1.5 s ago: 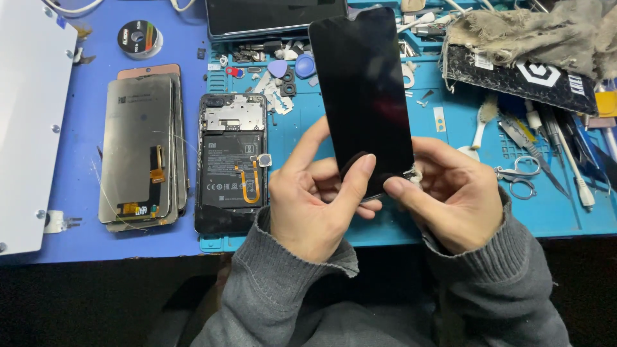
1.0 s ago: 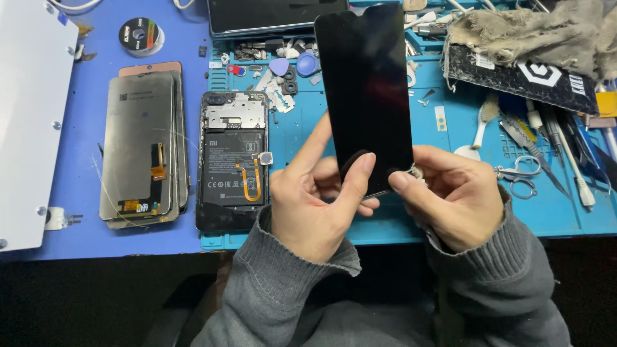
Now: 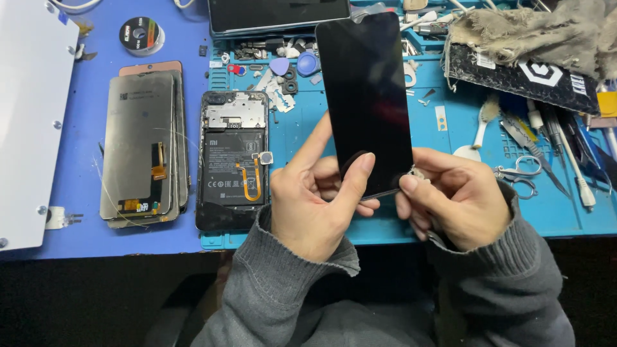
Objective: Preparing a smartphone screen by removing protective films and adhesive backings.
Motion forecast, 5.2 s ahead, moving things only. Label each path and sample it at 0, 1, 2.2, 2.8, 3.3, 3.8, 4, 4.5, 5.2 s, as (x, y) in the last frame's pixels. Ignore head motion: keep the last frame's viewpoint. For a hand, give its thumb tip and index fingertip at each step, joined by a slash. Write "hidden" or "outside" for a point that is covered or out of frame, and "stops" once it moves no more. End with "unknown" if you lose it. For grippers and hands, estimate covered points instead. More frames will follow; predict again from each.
whitish wad of adhesive: (416, 173) (410, 173) (401, 174) (404, 167) (400, 178) (418, 185) (416, 184) (412, 181) hidden
right hand: (404, 180)/(386, 154) (414, 182)/(394, 147) (406, 178)/(387, 164) (415, 186)/(393, 166) (405, 178)/(391, 164) (436, 171)/(401, 164) (411, 168)/(397, 174) (419, 164)/(393, 162) (407, 173)/(389, 160)

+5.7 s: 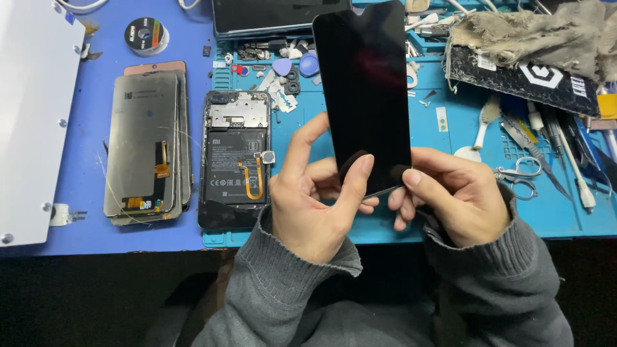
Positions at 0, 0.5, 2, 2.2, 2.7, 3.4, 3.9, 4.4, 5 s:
black smartphone screen: (364, 98) (362, 101) (367, 103) (363, 102) (357, 99) (355, 99) (263, 94) (365, 142) (421, 201)
whitish wad of adhesive: hidden hidden hidden (410, 187) (406, 184) (400, 179) (429, 152) (453, 189) (477, 190)
left hand: (368, 162)/(337, 116) (366, 161)/(335, 114) (363, 161)/(334, 112) (362, 159)/(331, 111) (356, 157)/(322, 110) (361, 159)/(325, 113) (309, 151)/(258, 138) (397, 201)/(359, 175) (375, 258)/(335, 176)
right hand: (406, 178)/(388, 156) (411, 175)/(388, 156) (408, 184)/(388, 163) (415, 188)/(392, 162) (410, 185)/(394, 161) (400, 181)/(394, 158) (423, 155)/(433, 145) (451, 186)/(462, 176) (477, 196)/(484, 169)

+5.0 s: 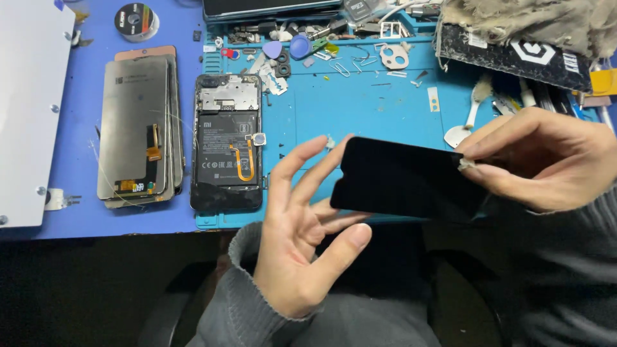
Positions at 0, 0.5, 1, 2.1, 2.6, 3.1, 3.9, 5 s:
black smartphone screen: (413, 180) (425, 181) (370, 153) (373, 147) (365, 146) (368, 139) (362, 140) (362, 147)
whitish wad of adhesive: (467, 165) (470, 159) (402, 127) (450, 163) (464, 158) (425, 135) (372, 102) (372, 102)
tiny whitish bit of adhesive: hidden hidden hidden hidden hidden hidden (430, 158) (421, 146)
left hand: (361, 226)/(321, 148) (300, 149)/(325, 145) (344, 189)/(341, 189) (358, 169)/(353, 172) (358, 163)/(352, 168) (366, 103)/(380, 95) (404, 151)/(385, 121) (404, 179)/(379, 117)
right hand: (467, 172)/(474, 144) (471, 166)/(481, 142) (404, 129)/(404, 118) (451, 167)/(455, 155) (462, 162)/(494, 137) (450, 158)/(455, 144) (441, 160)/(439, 146) (409, 209)/(429, 148)

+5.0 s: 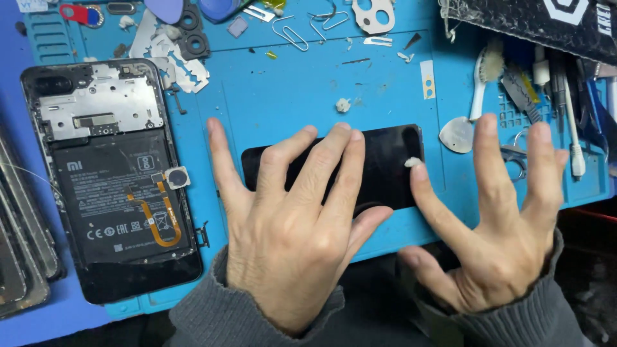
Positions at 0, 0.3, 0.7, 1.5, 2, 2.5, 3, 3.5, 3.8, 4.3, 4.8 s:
tiny whitish bit of adhesive: (412, 163) (411, 149) (409, 147) (415, 153) (414, 133) (410, 137) (424, 171) (415, 167) (415, 170) (415, 174) (407, 155)
right hand: (401, 255)/(421, 162) (396, 244)/(414, 150) (404, 222)/(416, 138) (418, 220)/(421, 145) (404, 198)/(423, 117) (420, 214)/(424, 130) (433, 241)/(435, 174) (413, 238)/(427, 150) (415, 235)/(420, 152) (430, 227)/(422, 162) (408, 215)/(415, 147)

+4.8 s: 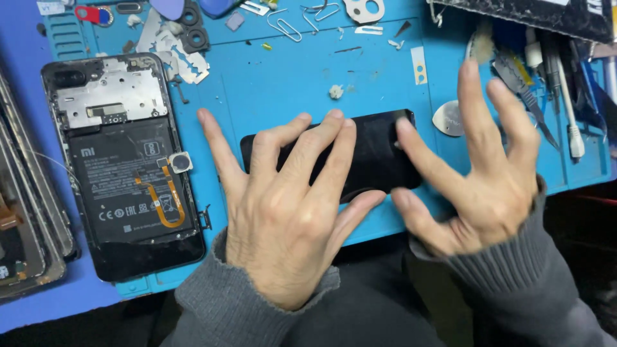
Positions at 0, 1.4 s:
right hand: (400, 202)/(405, 137) (405, 220)/(403, 155)

